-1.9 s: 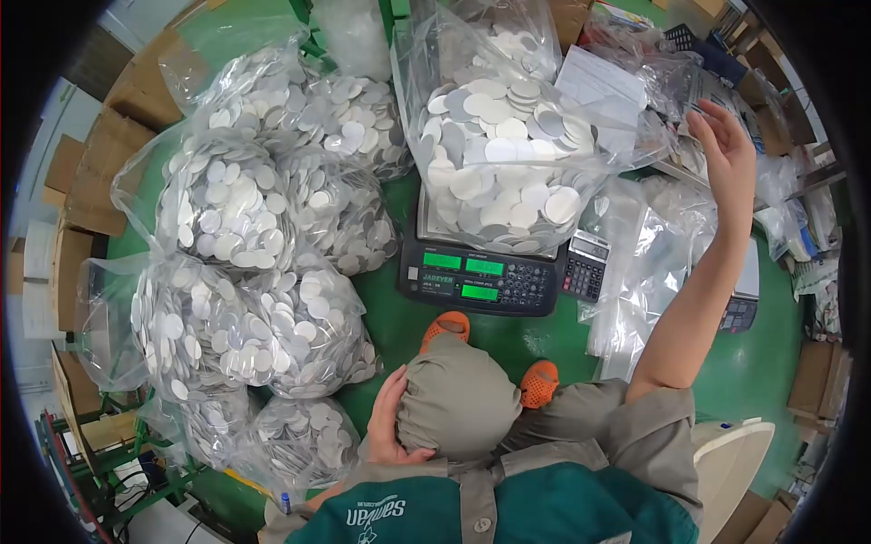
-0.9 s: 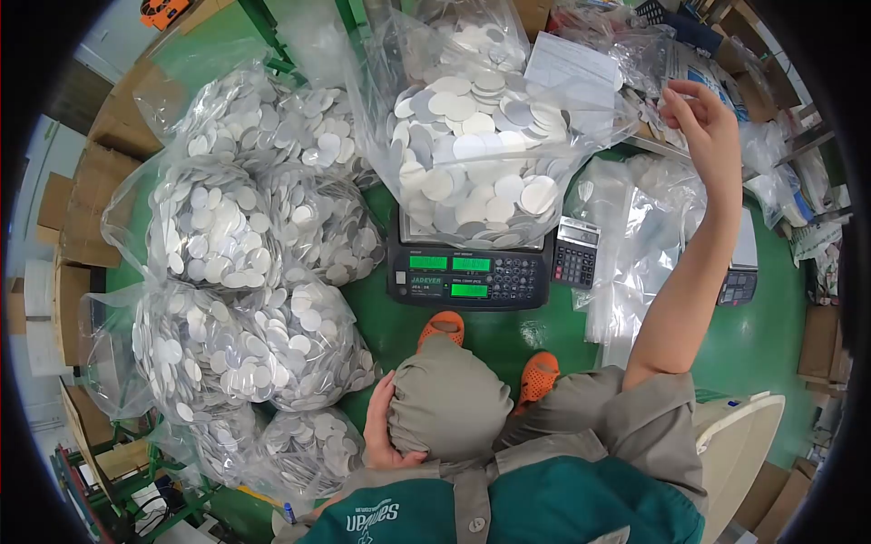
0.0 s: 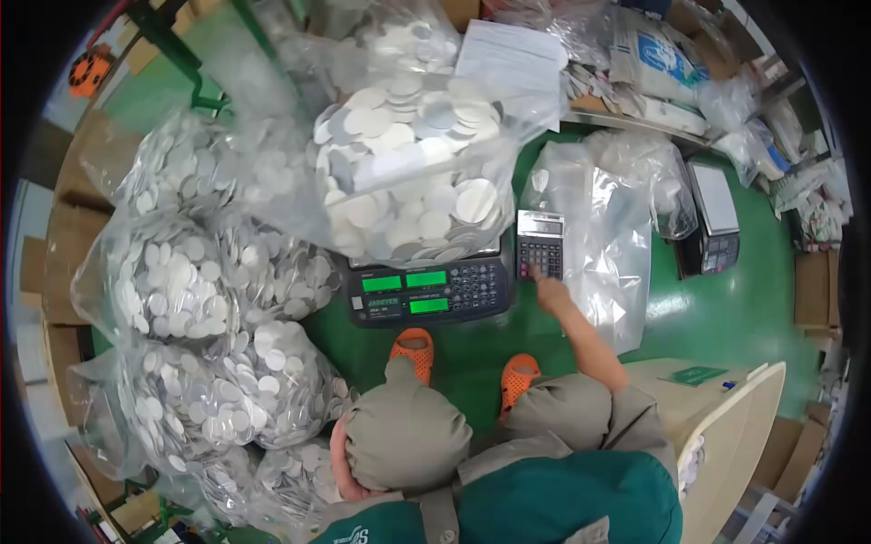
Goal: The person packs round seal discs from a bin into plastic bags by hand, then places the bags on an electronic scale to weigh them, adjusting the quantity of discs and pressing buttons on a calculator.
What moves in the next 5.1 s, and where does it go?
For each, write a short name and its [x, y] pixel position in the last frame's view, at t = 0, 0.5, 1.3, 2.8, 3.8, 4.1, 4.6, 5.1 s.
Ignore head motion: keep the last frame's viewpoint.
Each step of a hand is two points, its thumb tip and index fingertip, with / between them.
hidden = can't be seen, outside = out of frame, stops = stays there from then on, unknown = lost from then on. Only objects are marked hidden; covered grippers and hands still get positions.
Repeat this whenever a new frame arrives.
left hand: [379, 472]/[340, 426] [346, 460]/[332, 433] [342, 464]/[339, 446] [348, 465]/[320, 435] [333, 458]/[314, 431] [330, 456]/[311, 430] [356, 456]/[328, 426] [400, 473]/[351, 412]
right hand: [543, 290]/[534, 261] [535, 282]/[533, 259] [565, 283]/[565, 267] [545, 292]/[539, 277] [553, 293]/[553, 282] [547, 293]/[549, 292] [557, 282]/[559, 278] [575, 182]/[572, 183]

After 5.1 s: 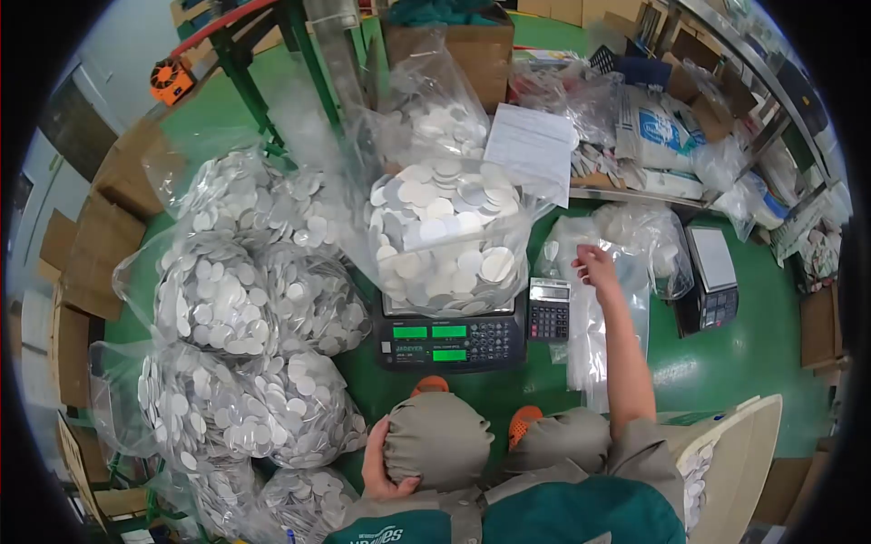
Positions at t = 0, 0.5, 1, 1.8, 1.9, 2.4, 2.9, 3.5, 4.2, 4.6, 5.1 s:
handful of round seal discs: hidden hidden hidden hidden hidden hidden [426, 193] [709, 191] hidden hidden hidden
handful of round seal discs: hidden hidden hidden hidden hidden hidden hidden hidden hidden [453, 184] [486, 173]
left hand: [420, 479]/[382, 425] [335, 400]/[333, 381] [341, 365]/[325, 341] [291, 266]/[292, 245] [302, 251]/[288, 227] [514, 427]/[516, 394] [499, 432]/[500, 400] [487, 453]/[496, 420] [489, 458]/[501, 429] [491, 467]/[501, 430] [482, 471]/[488, 438]
right hand: [579, 250]/[576, 251] [550, 130]/[557, 147] [606, 129]/[587, 137] [558, 136]/[562, 145] [556, 138]/[561, 144] [432, 231]/[424, 179] [454, 193]/[443, 188] [706, 214]/[709, 199] [737, 376]/[738, 365] [463, 207]/[476, 186] [508, 166]/[506, 163]

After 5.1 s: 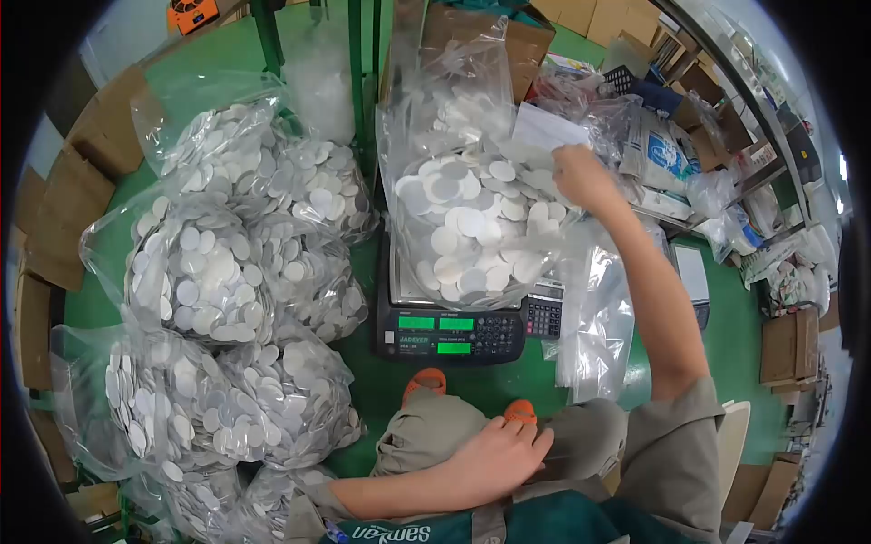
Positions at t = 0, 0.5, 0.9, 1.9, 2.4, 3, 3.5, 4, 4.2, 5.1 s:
handful of round seal discs: [540, 173] [555, 169] [553, 175] [642, 161] hidden hidden hidden hidden hidden hidden
right hand: [564, 171]/[560, 167] [574, 180]/[569, 161] [572, 186]/[569, 172] [658, 176]/[651, 164] [727, 491]/[732, 486] [692, 484]/[691, 485] [622, 228]/[609, 213] [496, 178]/[499, 182] [566, 171]/[566, 157] [715, 248]/[722, 210]

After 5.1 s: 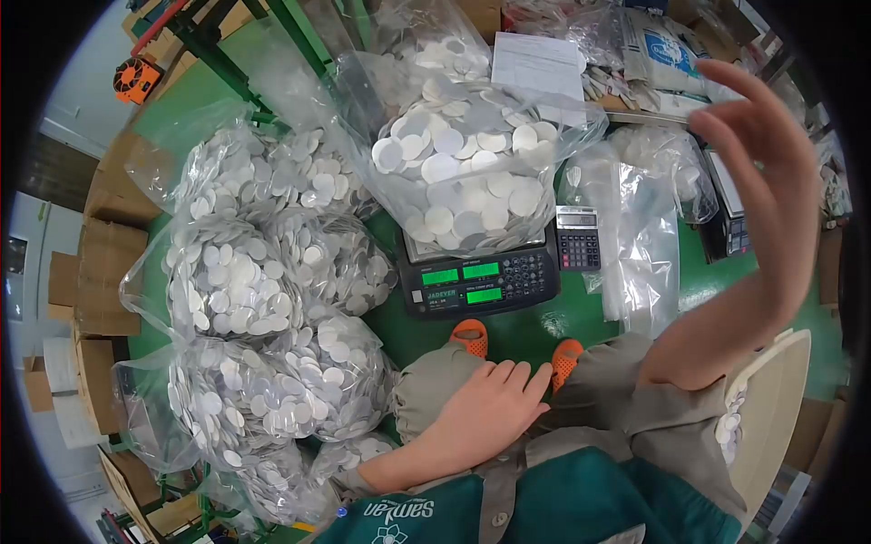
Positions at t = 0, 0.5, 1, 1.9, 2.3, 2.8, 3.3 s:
clear plastic bag of seal discs: [463, 169] [463, 169] [463, 169] [463, 169] [463, 169] [480, 175] outside
left hand: [541, 408]/[543, 369] [545, 406]/[547, 369] [547, 403]/[545, 366] [534, 412]/[538, 373] [487, 328]/[437, 260] [355, 110]/[369, 111] unknown
right hand: [704, 124]/[696, 69] [606, 89]/[599, 61] [449, 138]/[444, 137] [777, 403]/[781, 399] [760, 302]/[769, 280] [525, 100]/[521, 98] unknown

